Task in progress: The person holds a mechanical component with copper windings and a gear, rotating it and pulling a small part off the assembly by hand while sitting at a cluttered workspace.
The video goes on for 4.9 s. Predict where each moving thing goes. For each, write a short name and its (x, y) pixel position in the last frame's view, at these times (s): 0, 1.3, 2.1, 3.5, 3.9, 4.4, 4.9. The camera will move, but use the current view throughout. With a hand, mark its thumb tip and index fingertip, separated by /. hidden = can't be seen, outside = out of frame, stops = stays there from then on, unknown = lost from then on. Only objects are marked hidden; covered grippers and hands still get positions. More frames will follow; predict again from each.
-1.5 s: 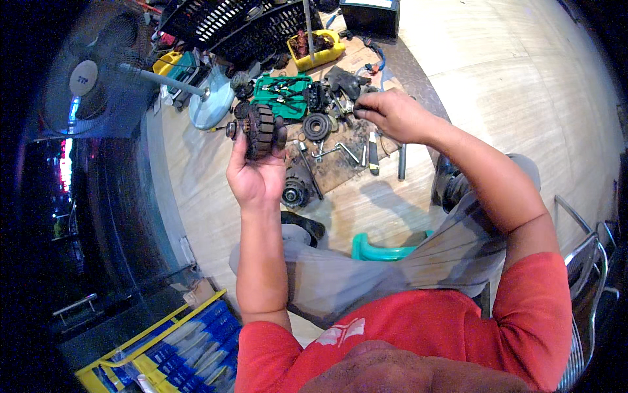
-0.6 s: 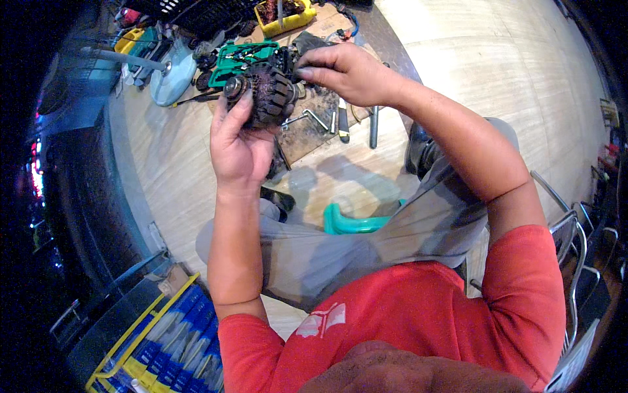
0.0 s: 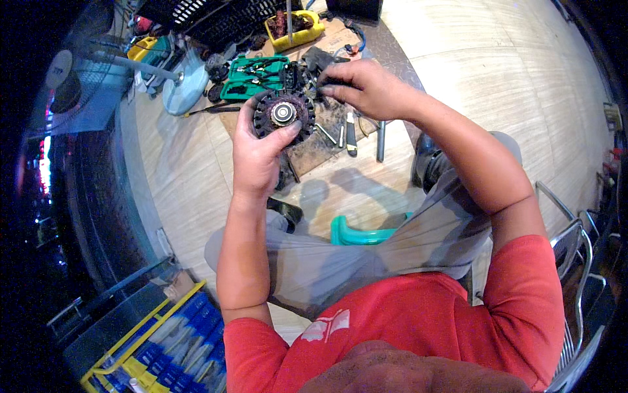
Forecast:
dark alternator rotor with copper windings: (284, 116) (284, 109) (296, 110) (305, 113) (296, 111) (303, 113) (293, 109)
left hand: (296, 124)/(274, 94) (279, 112)/(273, 91) (307, 124)/(284, 91) (317, 131)/(290, 95) (312, 123)/(279, 96) (318, 129)/(289, 99) (306, 119)/(280, 98)
right hand: (325, 95)/(323, 89) (336, 104)/(334, 94) (326, 99)/(331, 89) (332, 101)/(335, 93) (324, 110)/(330, 101) (332, 109)/(333, 95) (322, 120)/(330, 109)

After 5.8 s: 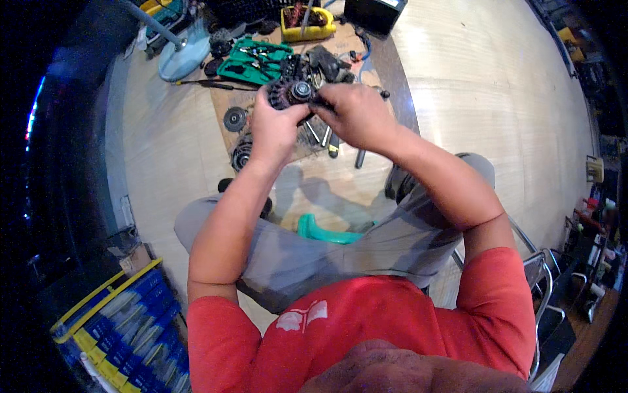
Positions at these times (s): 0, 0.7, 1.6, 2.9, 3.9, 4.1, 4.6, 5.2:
dark alternator rotor with copper windings: (292, 94) (293, 92) (303, 103) (296, 163) (286, 148) stops
left hand: (307, 106)/(289, 85) (302, 102)/(277, 80) (312, 113)/(293, 82) (299, 160)/(291, 155) (314, 62)/(317, 51) (294, 52)/(303, 48) (275, 49)/(281, 47) (255, 54)/(260, 52)
right hand: (318, 110)/(326, 105) (312, 107)/(320, 101) (332, 86)/(337, 81) (378, 78)/(380, 72) (342, 52)/(334, 58) (316, 60)/(308, 68) (308, 83)/(310, 83) (295, 89)/(301, 92)

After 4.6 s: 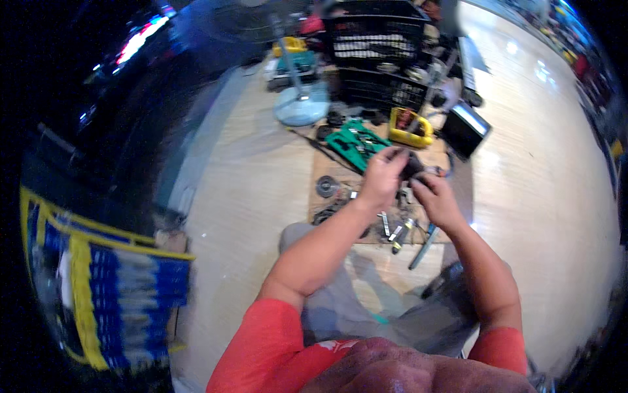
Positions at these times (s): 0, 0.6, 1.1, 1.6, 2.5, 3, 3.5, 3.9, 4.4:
left hand: (404, 151)/(408, 152) (390, 149)/(394, 149) (385, 148)/(391, 149) (406, 166)/(411, 169) (416, 190)/(416, 192) (408, 178)/(407, 178) (398, 164)/(405, 163) (398, 161)/(403, 158) (388, 153)/(394, 151)
right hand: (415, 185)/(415, 185) (407, 186)/(408, 189) (407, 190)/(407, 188) (420, 195)/(422, 189) (427, 184)/(434, 180) (419, 179)/(424, 180) (407, 181)/(408, 181) (400, 186)/(401, 185) (398, 184)/(396, 188)

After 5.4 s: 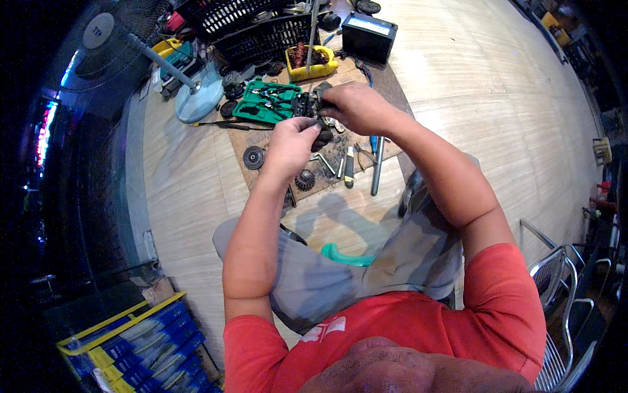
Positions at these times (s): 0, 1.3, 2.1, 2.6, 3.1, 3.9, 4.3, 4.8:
left hand: (318, 125)/(319, 125) (282, 104)/(288, 97) (297, 115)/(307, 108) (314, 127)/(312, 123) (298, 106)/(301, 98) (281, 104)/(289, 98) (275, 105)/(283, 97) (303, 120)/(312, 115)
right hand: (325, 114)/(334, 106) (308, 127)/(309, 122) (324, 131)/(325, 124) (323, 118)/(330, 111) (307, 131)/(307, 127) (303, 133)/(299, 122) (302, 129)/(302, 126) (328, 132)/(329, 125)

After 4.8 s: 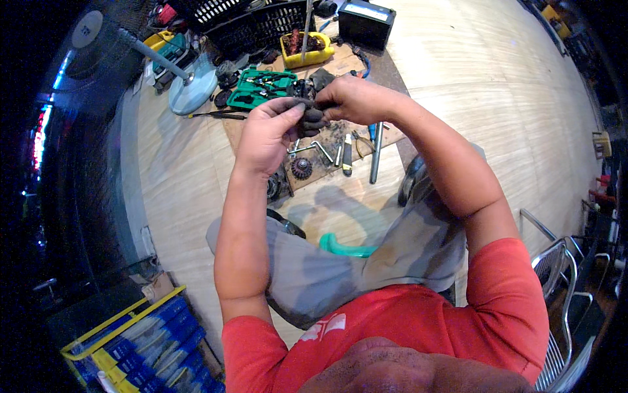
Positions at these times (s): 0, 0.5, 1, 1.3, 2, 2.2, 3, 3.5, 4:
left hand: (298, 106)/(308, 101) (316, 118)/(315, 116) (295, 94)/(296, 90) (288, 92)/(290, 85) (263, 90)/(273, 83) (290, 102)/(302, 97) (294, 95)/(294, 91) (270, 89)/(278, 81) (271, 89)/(279, 83)
right hand: (324, 119)/(326, 112) (320, 107)/(328, 99) (301, 109)/(300, 102) (296, 116)/(297, 113) (304, 126)/(301, 117) (319, 127)/(316, 118) (307, 103)/(307, 96) (298, 118)/(299, 114) (303, 114)/(292, 96)

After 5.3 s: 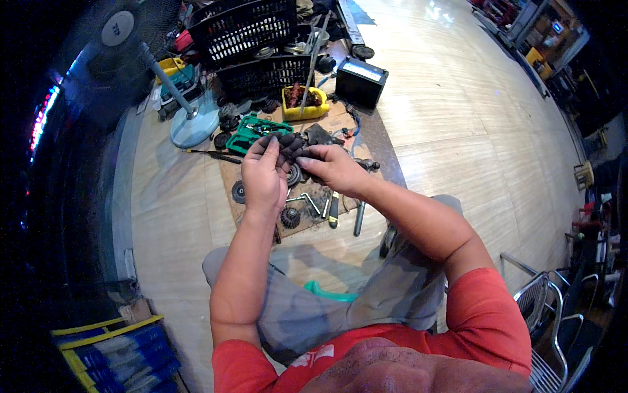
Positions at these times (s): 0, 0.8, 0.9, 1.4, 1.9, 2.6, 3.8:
left hand: (273, 141)/(278, 134) (316, 180)/(313, 178) (315, 176)/(312, 175) (294, 150)/(301, 147) (286, 144)/(287, 136) (279, 146)/(283, 141) (325, 168)/(327, 169)
right hand: (300, 163)/(296, 167) (319, 169)/(324, 163) (317, 167)/(323, 161) (307, 167)/(312, 164) (303, 173)/(305, 168) (301, 166)/(302, 160) (330, 167)/(332, 163)

